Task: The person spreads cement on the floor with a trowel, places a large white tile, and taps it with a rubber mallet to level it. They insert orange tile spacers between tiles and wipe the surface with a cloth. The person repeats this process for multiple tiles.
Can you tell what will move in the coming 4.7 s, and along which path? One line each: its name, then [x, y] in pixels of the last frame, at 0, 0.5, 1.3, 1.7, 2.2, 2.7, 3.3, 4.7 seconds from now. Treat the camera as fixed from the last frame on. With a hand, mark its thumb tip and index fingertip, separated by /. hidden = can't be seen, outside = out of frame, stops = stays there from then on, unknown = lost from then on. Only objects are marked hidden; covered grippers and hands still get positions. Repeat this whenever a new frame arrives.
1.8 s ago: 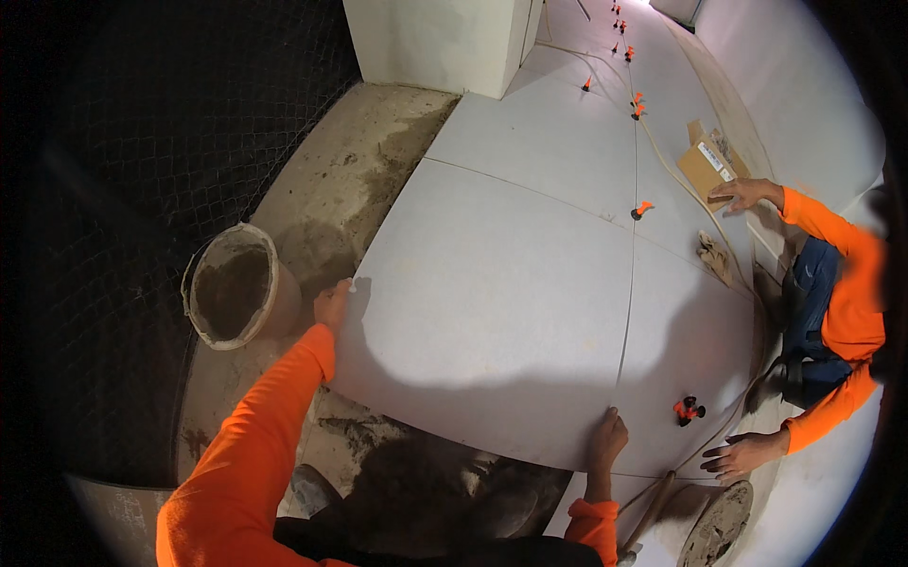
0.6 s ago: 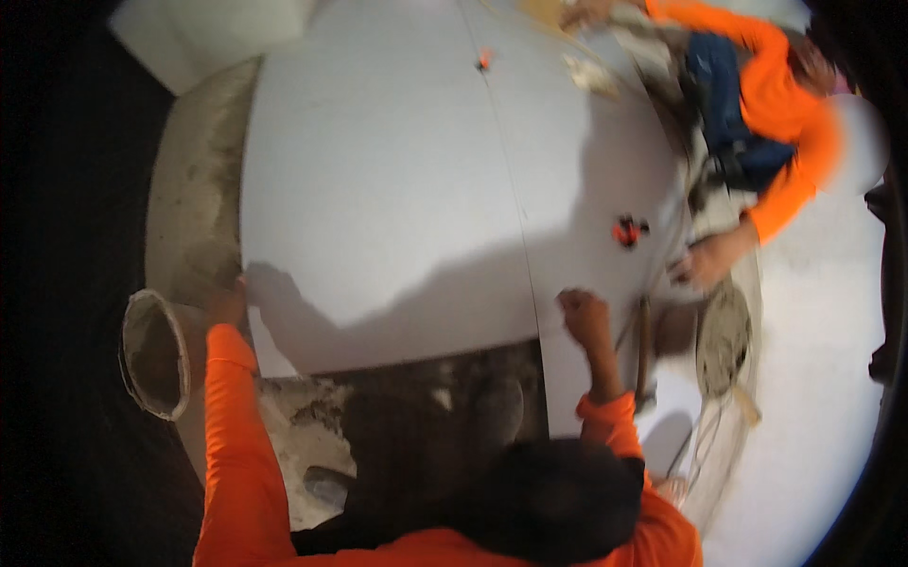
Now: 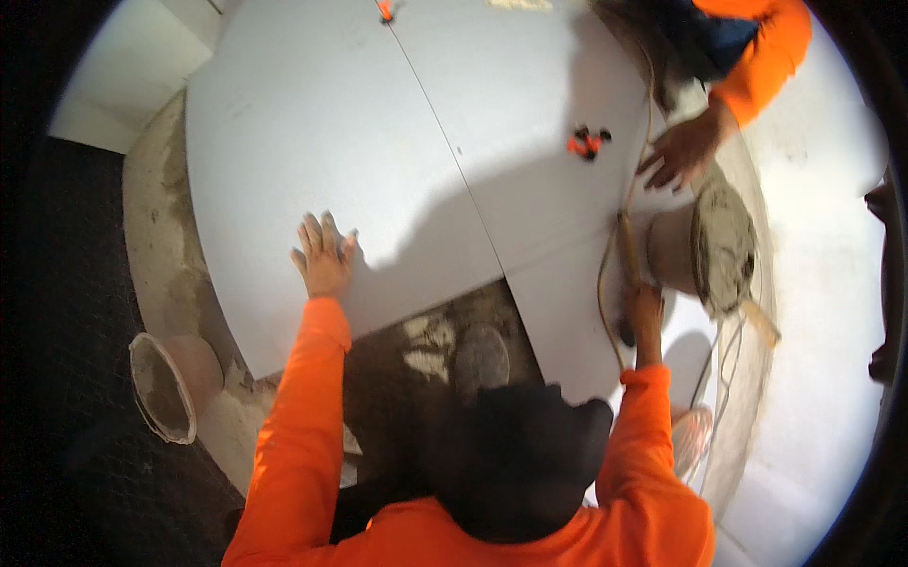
rubber mallet with wooden handle: [634, 283] [460, 233] [295, 103] [334, 107] [380, 95] [389, 103] [411, 143] [416, 138]
left hand: [351, 239]/[326, 220] [444, 262]/[436, 185] [279, 172]/[257, 162] [292, 166]/[269, 155] [338, 149]/[319, 131] [357, 113]/[340, 97] [376, 78]/[357, 61] [365, 70]/[345, 56]
right hand: [634, 290]/[639, 290] [457, 258]/[438, 221] [314, 140]/[334, 141] [346, 148]/[364, 149] [380, 142]/[399, 152] [399, 155]/[420, 157] [410, 188]/[423, 205] [419, 181]/[420, 207]

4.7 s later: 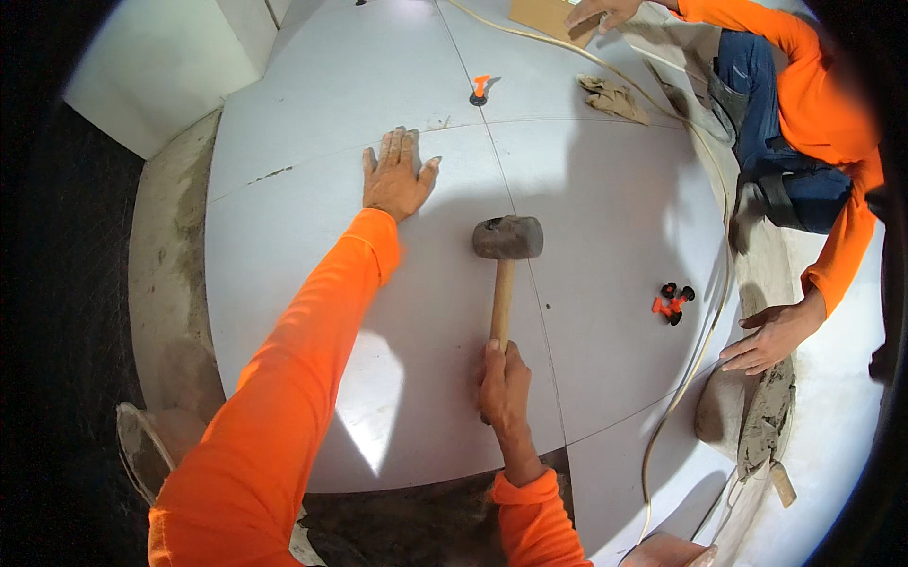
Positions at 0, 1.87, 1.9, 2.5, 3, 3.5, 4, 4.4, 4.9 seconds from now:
rubber mallet with wooden handle: [504, 283] [498, 282] [500, 281] [510, 279] [581, 211] [456, 272] [681, 312] stops
left hand: [442, 158]/[418, 130] [479, 159]/[469, 128] [486, 155]/[476, 124] [480, 160]/[465, 128] [381, 243]/[359, 215] [385, 242]/[363, 214] [377, 257]/[357, 229] [370, 265]/[354, 235] [370, 269]/[355, 237]
right hand: [495, 334]/[486, 359] [486, 342]/[492, 362] [488, 342]/[492, 362] [494, 340]/[489, 360] [491, 304]/[503, 308] [467, 340]/[489, 353] [568, 332]/[587, 309] [563, 146]/[570, 145] [452, 140]/[475, 117]

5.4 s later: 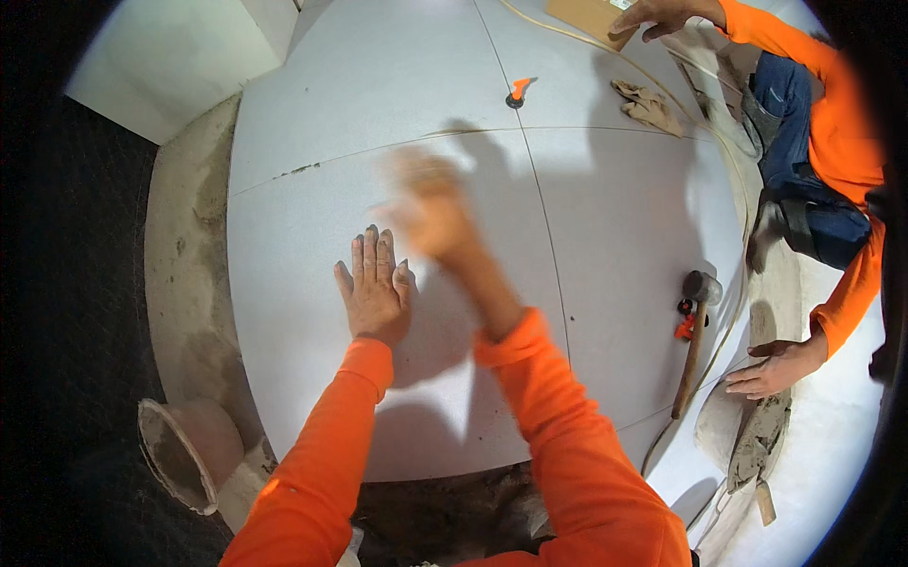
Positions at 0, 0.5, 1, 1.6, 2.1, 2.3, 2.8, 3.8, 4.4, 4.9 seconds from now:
left hand: [401, 267]/[382, 235] [438, 262]/[417, 228] stops
right hand: [397, 212]/[399, 182] [513, 132]/[540, 119] [514, 117]/[555, 120] [521, 115]/[561, 118] [517, 114]/[556, 119] [531, 106]/[556, 110] [476, 187]/[504, 148] [505, 155]/[533, 129] [489, 227]/[496, 194] [390, 351]/[382, 349]

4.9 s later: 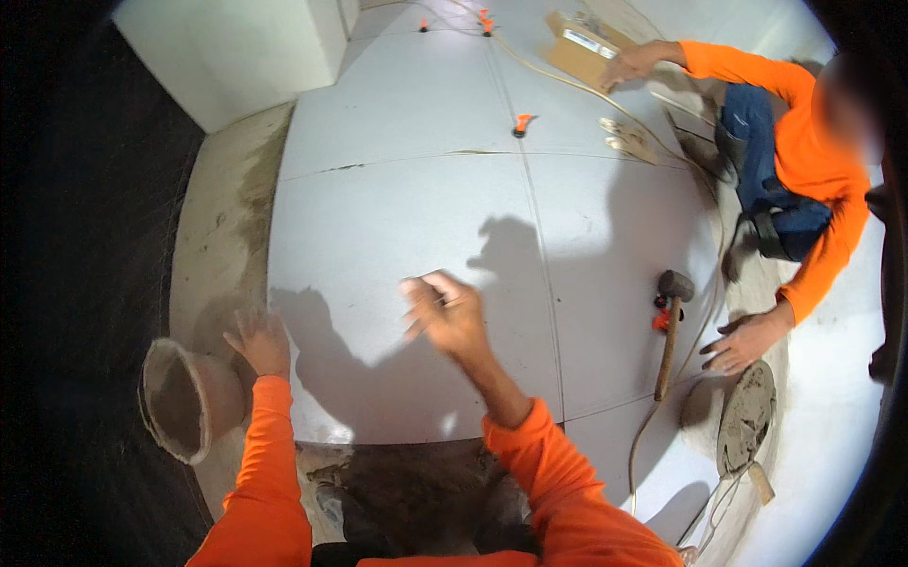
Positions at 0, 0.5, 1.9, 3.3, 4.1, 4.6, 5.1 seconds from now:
rubber mallet with wooden handle: [671, 326] [671, 326] [665, 318] [438, 244] [357, 206] [444, 253] [478, 273]
left hand: [276, 323]/[265, 310] [357, 340]/[333, 318] [575, 388]/[558, 329] [395, 272]/[377, 247] [398, 277]/[384, 250] [398, 273]/[381, 250] [421, 264]/[404, 243]
right hand: [413, 293]/[404, 298] [306, 276]/[297, 251] [649, 337]/[656, 341] [447, 309]/[460, 322] [382, 250]/[401, 257] [454, 304]/[473, 317] [482, 324]/[499, 337]

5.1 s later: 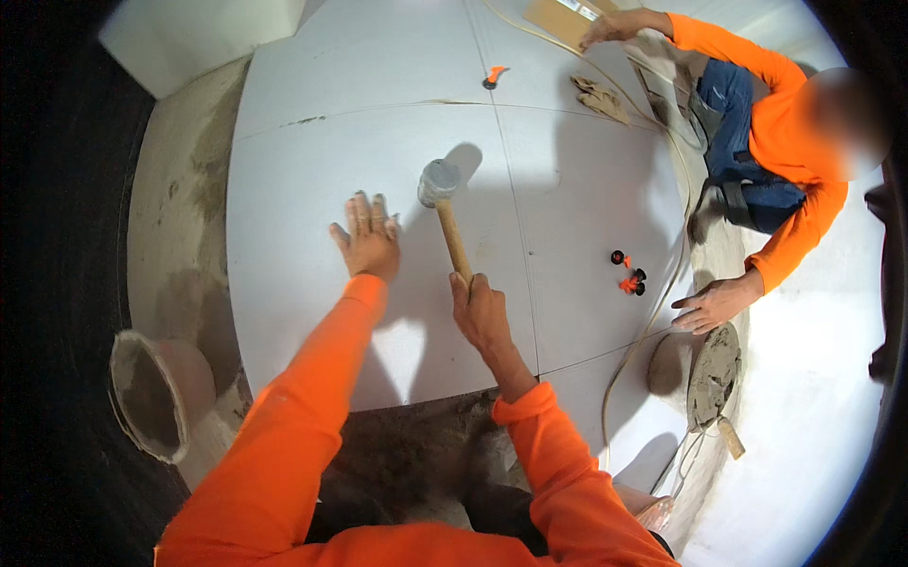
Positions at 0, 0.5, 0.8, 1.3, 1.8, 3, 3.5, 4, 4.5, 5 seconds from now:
rubber mallet with wooden handle: [450, 227] [469, 228] [465, 227] [479, 285] [614, 268] stops
left hand: [386, 219]/[368, 197] [406, 217]/[383, 193] unknown
right hand: [454, 279]/[471, 292] [460, 281]/[476, 293] [460, 287]/[477, 302] [471, 346]/[485, 354] [547, 328]/[595, 304] [484, 118]/[502, 105] [487, 103]/[510, 109] [510, 95]/[523, 91] [494, 98]/[518, 113] [495, 95]/[509, 104]

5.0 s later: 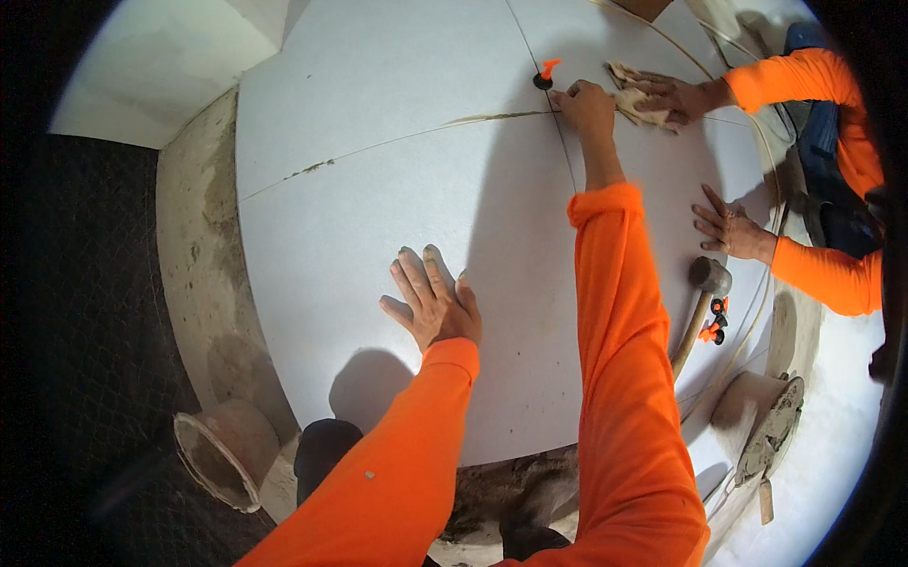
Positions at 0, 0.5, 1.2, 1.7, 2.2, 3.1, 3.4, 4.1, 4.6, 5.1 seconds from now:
rubber mallet with wooden handle: [698, 315] [698, 315] [698, 315] [698, 315] [698, 315] [689, 307] [512, 269] [535, 249] [533, 274] [537, 278]
right hand: [551, 90]/[570, 99] [537, 131]/[550, 109] [532, 149]/[562, 128] [307, 254]/[300, 219] [259, 233]/[256, 196] [664, 342]/[665, 352] [522, 329]/[533, 327] [522, 294]/[538, 307] [527, 316]/[545, 327] [534, 322]/[552, 333]

